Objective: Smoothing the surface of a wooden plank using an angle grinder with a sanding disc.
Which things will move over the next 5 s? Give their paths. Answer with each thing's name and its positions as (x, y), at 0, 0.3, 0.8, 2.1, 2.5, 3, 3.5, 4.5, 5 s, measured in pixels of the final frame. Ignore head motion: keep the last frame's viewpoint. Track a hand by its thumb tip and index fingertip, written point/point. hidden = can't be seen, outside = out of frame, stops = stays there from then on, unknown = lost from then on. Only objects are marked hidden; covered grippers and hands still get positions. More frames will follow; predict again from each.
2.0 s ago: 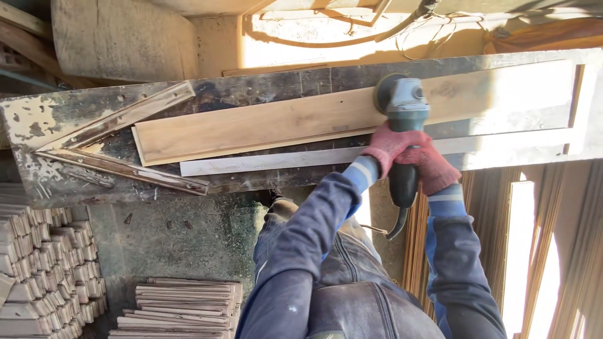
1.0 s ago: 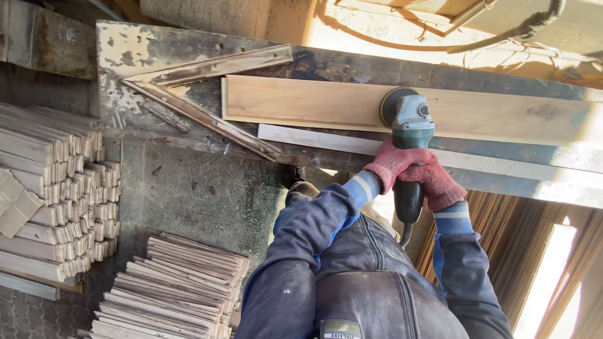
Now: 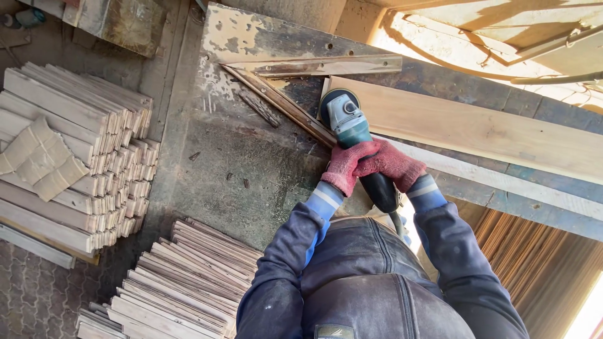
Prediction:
teal and black angle grinder with sanding disc: (358, 145) (371, 122) (353, 131) (407, 140) (510, 166) (443, 151) (553, 179) (430, 134) outside
left hand: (377, 147)/(364, 139) (397, 119)/(380, 113) (379, 129)/(365, 124) (425, 143)/(412, 132) (520, 172)/(507, 157) (456, 147)/(442, 142) (566, 184)/(547, 175) (452, 134)/(424, 126) outside
right hand: (357, 172)/(356, 153) (360, 146)/(361, 130) (350, 163)/(351, 149) (397, 164)/(398, 140) (494, 188)/(499, 178) (434, 176)/(429, 151) (543, 194)/(550, 182) (423, 155)/(423, 133) (601, 210)/outside

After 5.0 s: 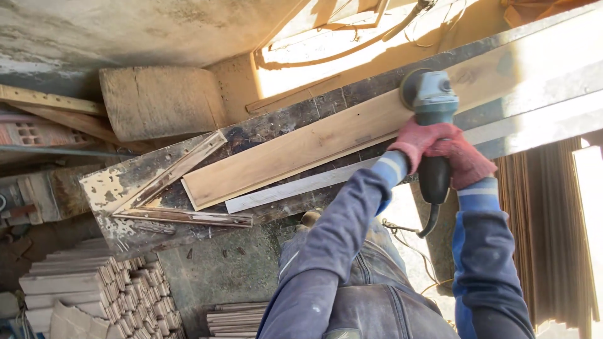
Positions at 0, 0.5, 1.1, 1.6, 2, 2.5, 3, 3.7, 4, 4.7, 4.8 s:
teal and black angle grinder with sanding disc: (434, 129) (388, 135) (277, 182) (354, 178) (406, 162) (293, 188) (315, 175) (409, 143) (352, 169) (226, 218) (222, 211)
left hand: (460, 131)/(443, 120) (413, 135)/(396, 127) (290, 176)/(281, 170) (373, 177)/(362, 169) (427, 165)/(410, 151) (311, 186)/(300, 178) (331, 170)/(321, 166) (433, 143)/(417, 133) (373, 167)/(358, 157) (235, 209)/(232, 206) (232, 201)/(228, 199)
right hand: (426, 157)/(427, 146) (383, 160)/(384, 150) (280, 211)/(276, 193) (351, 208)/(351, 195) (401, 187)/(402, 177) (296, 217)/(294, 205) (314, 203)/(311, 185) (405, 172)/(404, 161) (356, 198)/(354, 191) (229, 248)/(223, 223) (225, 244)/(218, 220)

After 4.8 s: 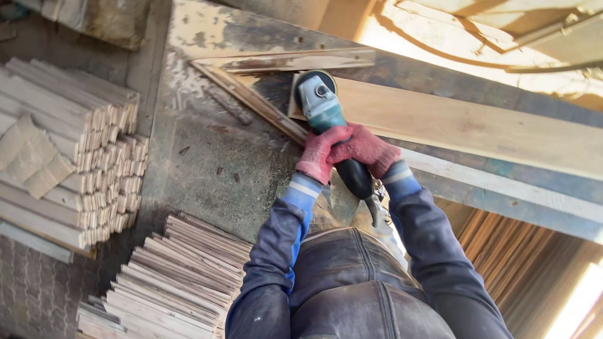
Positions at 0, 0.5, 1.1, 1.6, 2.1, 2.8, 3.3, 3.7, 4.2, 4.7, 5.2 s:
teal and black angle grinder with sanding disc: (332, 131) (519, 157) (574, 173) (537, 165) outside outside (573, 177) (420, 146) (463, 160) (396, 137) (455, 149)
left hand: (348, 127)/(336, 123) (541, 162)/(521, 147) (597, 177)/(585, 167) (550, 177)/(539, 168) (565, 124)/(564, 113) (521, 129)/(536, 100) (313, 116)/(291, 83) (317, 121)/(309, 93) stops
right hand: (323, 164)/(323, 137) (506, 180)/(508, 174) (546, 201)/(546, 193) (528, 191)/(531, 170) outside outside (558, 191)/(555, 172) (393, 168)/(409, 147) (435, 170)/(448, 157) (370, 158)/(381, 138) (429, 158)/(442, 144)

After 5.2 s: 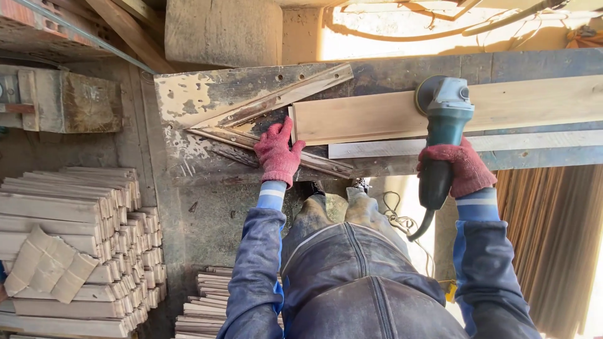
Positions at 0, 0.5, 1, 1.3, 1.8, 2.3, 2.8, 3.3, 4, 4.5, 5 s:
teal and black angle grinder with sanding disc: (443, 138) (374, 143) (469, 132) (394, 138) (337, 146) (434, 141) (348, 149) (514, 137) (589, 126) (435, 133) (321, 153)
left hand: (304, 144)/(291, 120) (303, 143)/(290, 119) (299, 143)/(288, 118) (306, 141)/(291, 120) (297, 139)/(295, 135) (296, 141)/(294, 133) (378, 201)/(365, 175) (528, 197)/(509, 165) (589, 187)/(565, 161) (462, 187)/(437, 161) (368, 194)/(350, 180)
right hand: (422, 154)/(429, 137) (357, 167)/(361, 146) (459, 143)/(458, 128) (374, 154)/(381, 135) (324, 172)/(328, 145) (424, 153)/(422, 141) (339, 175)/(340, 147) (499, 152)/(502, 135) (565, 138)/(572, 123) (421, 155)/(425, 136) (310, 184)/(312, 159)

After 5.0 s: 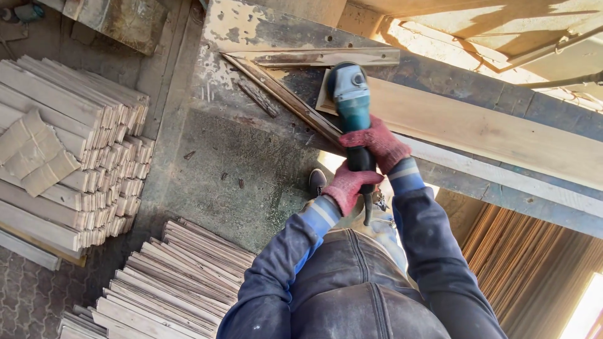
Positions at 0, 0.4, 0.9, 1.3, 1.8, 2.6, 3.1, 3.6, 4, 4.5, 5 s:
teal and black angle grinder with sanding disc: (354, 121) (431, 154) outside (592, 193) (457, 168) (379, 128) (362, 116) (446, 132) (354, 112) (516, 144) (405, 134)
left hand: (384, 179)/(369, 163) (456, 217)/(439, 199) (592, 259)/(582, 243) (565, 256)/(545, 234) (457, 234)/(440, 214) (399, 190)/(388, 177) (392, 169)/(382, 165) (437, 195)/(430, 184) (379, 172)/(369, 164) (488, 204)/(482, 194) (415, 198)/(403, 187)
right hand: (335, 142)/(344, 122) (418, 176)/(424, 154) outside (577, 203)/(587, 189) (433, 184)/(445, 171) (355, 147)/(367, 129) (348, 139)/(354, 118) (422, 139)/(429, 133) (336, 132)/(345, 113) (495, 143)/(503, 139) (385, 154)/(394, 137)

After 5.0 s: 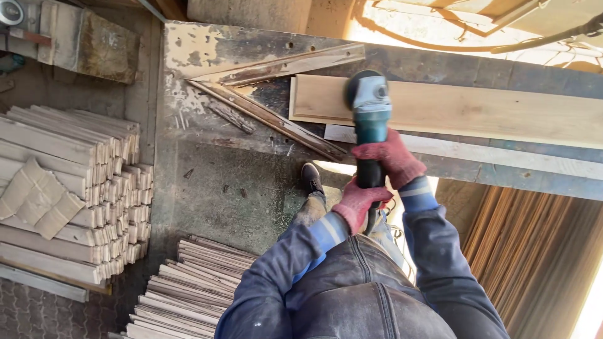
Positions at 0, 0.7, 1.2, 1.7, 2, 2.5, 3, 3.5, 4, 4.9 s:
teal and black angle grinder with sanding disc: (371, 132) (410, 145) (318, 130) (469, 128) (434, 130) (311, 123) (473, 128) (428, 130) (323, 135) (536, 145)
left hand: (392, 195)/(379, 184) (413, 211)/(404, 200) (363, 179)/(351, 173) (460, 196)/(453, 187) (438, 194)/(429, 185) (354, 176)/(344, 170) (464, 194)/(456, 185) (435, 193)/(425, 185) (364, 191)/(355, 185) (547, 153)/(505, 148)
right hand: (353, 156)/(361, 137) (384, 167)/(395, 152) (306, 155)/(310, 129) (450, 137)/(458, 126) (416, 141)/(421, 131) (295, 148)/(302, 127) (455, 137)/(458, 129) (408, 142)/(415, 131) (307, 158)/(314, 137) (519, 150)/(524, 135)

